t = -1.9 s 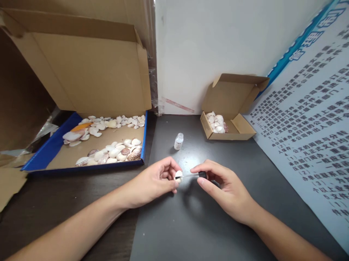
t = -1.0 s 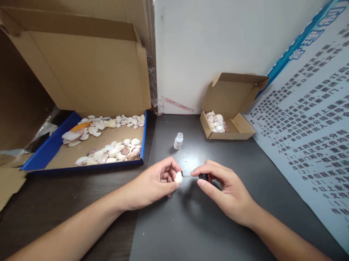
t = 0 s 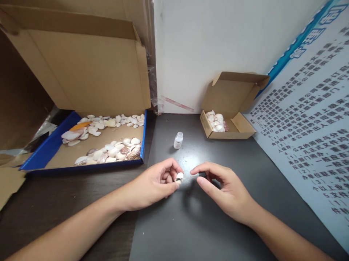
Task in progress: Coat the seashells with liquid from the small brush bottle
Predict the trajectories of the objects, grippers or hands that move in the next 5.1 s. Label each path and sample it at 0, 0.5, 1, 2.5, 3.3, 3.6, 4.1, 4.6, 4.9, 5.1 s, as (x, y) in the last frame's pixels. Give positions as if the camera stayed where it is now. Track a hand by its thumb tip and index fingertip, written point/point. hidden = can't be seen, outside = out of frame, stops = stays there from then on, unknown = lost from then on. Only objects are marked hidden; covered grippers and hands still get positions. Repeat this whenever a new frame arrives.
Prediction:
right hand: (197, 179)/(190, 178) (197, 176)/(192, 180) (196, 180)/(189, 181) (198, 182)/(191, 185) (199, 182)/(192, 185) (202, 180)/(195, 183) (200, 180)/(195, 180) (199, 182)/(193, 181) (202, 180)/(195, 180) (203, 179)/(196, 177)

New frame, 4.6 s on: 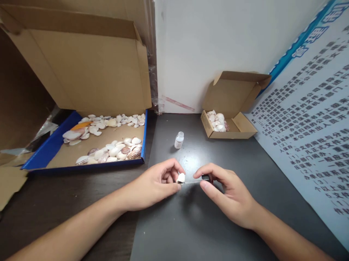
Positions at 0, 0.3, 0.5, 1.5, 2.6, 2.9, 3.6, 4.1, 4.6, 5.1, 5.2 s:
small white seashell: (181, 178) (181, 178) (181, 179) (179, 183) (179, 185) (179, 186) (172, 169) stops
black bottle cap with brush: (201, 180) (203, 178) (202, 177) (191, 123) (189, 127) (190, 127) (187, 129) (183, 132) stops
left hand: (187, 188)/(183, 178) (186, 186)/(184, 178) (185, 187)/(183, 178) (185, 188)/(183, 183) (183, 190)/(182, 186) (183, 191)/(182, 186) (178, 173)/(175, 149) (175, 175)/(173, 143) (174, 176)/(175, 145) stops
right hand: (200, 182)/(194, 181) (203, 179)/(196, 180) (204, 179)/(197, 177) (189, 124)/(191, 121) (184, 130)/(186, 128) (185, 128)/(187, 128) (184, 129)/(184, 129) (180, 132)/(179, 131) (182, 133)/(181, 131) stops

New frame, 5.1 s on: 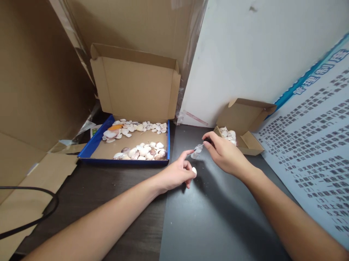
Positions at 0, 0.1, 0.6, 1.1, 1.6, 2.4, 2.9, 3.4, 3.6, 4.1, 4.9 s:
small white seashell: (194, 172) (194, 172) (194, 172) (194, 172) (194, 172) (198, 173) (201, 175) stops
black bottle cap with brush: (206, 141) (206, 141) (208, 141) (210, 141) (210, 140) (223, 165) (220, 172) (221, 175) (220, 176) (222, 174) (220, 175)
left hand: (197, 176)/(195, 152) (197, 176)/(196, 153) (196, 177)/(196, 154) (195, 177)/(196, 154) (197, 177)/(196, 154) (206, 177)/(201, 171) (206, 179)/(204, 174) (206, 181)/(204, 177) (206, 183)/(204, 177) (207, 182)/(204, 176) (207, 178)/(203, 175)
right hand: (205, 142)/(203, 140) (206, 142)/(203, 140) (207, 140)/(204, 138) (210, 139)/(206, 139) (210, 138)/(206, 137) (227, 162)/(221, 160) (221, 173)/(218, 170) (219, 177)/(221, 176) (219, 178)/(221, 177) (223, 176)/(223, 172) (223, 181)/(218, 174)

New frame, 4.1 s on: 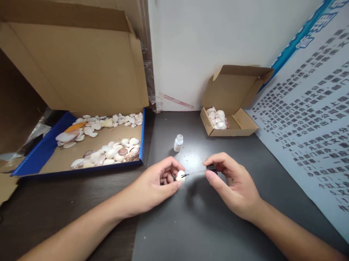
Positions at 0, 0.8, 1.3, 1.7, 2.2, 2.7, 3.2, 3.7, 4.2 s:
left hand: (185, 183)/(184, 175) (185, 179)/(182, 173) (182, 176)/(180, 170) (183, 175)/(181, 170) (183, 175)/(182, 170) (184, 177)/(182, 171) (182, 178)/(183, 172) stops
right hand: (205, 173)/(204, 168) (205, 179)/(196, 173) (206, 175)/(195, 169) (202, 178)/(192, 168) (202, 178)/(199, 171) (203, 177)/(202, 176) (203, 175)/(202, 173) stops

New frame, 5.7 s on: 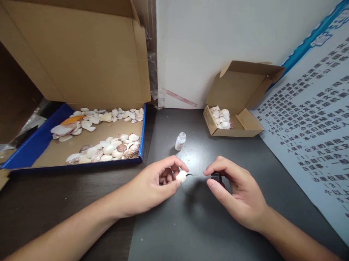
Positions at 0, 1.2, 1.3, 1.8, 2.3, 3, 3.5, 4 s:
small white seashell: (182, 176) (179, 176) (179, 176) (180, 177) (179, 174) (179, 169) (179, 169) (182, 174)
black bottle cap with brush: (209, 176) (205, 176) (204, 177) (201, 179) (201, 177) (204, 174) stops
left hand: (187, 180)/(188, 175) (186, 183)/(186, 173) (186, 182)/(187, 172) (184, 182)/(186, 176) (183, 178)/(187, 166) (179, 169)/(175, 161) (181, 175)/(180, 163) (186, 184)/(183, 182)
right hand: (208, 179)/(206, 178) (203, 182)/(200, 178) (203, 183)/(200, 178) (201, 185)/(198, 182) (201, 180)/(198, 178) (204, 180)/(201, 176) (205, 181)/(201, 175) (206, 178)/(201, 173)

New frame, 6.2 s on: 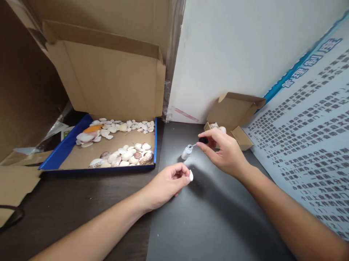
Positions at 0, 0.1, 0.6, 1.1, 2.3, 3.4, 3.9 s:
small white seashell: (191, 175) (189, 172) (185, 165) (186, 166) (186, 167) (188, 171) (188, 172)
left hand: (194, 178)/(188, 180) (193, 174)/(187, 177) (190, 167)/(185, 170) (190, 167)/(186, 170) (192, 170)/(186, 172) (192, 174)/(188, 177) (191, 175)/(188, 177)
right hand: (198, 144)/(199, 139) (196, 145)/(196, 140) (195, 144)/(195, 141) (198, 141)/(197, 139) (194, 140)/(188, 135) (194, 142)/(186, 138) (193, 142)/(189, 138)

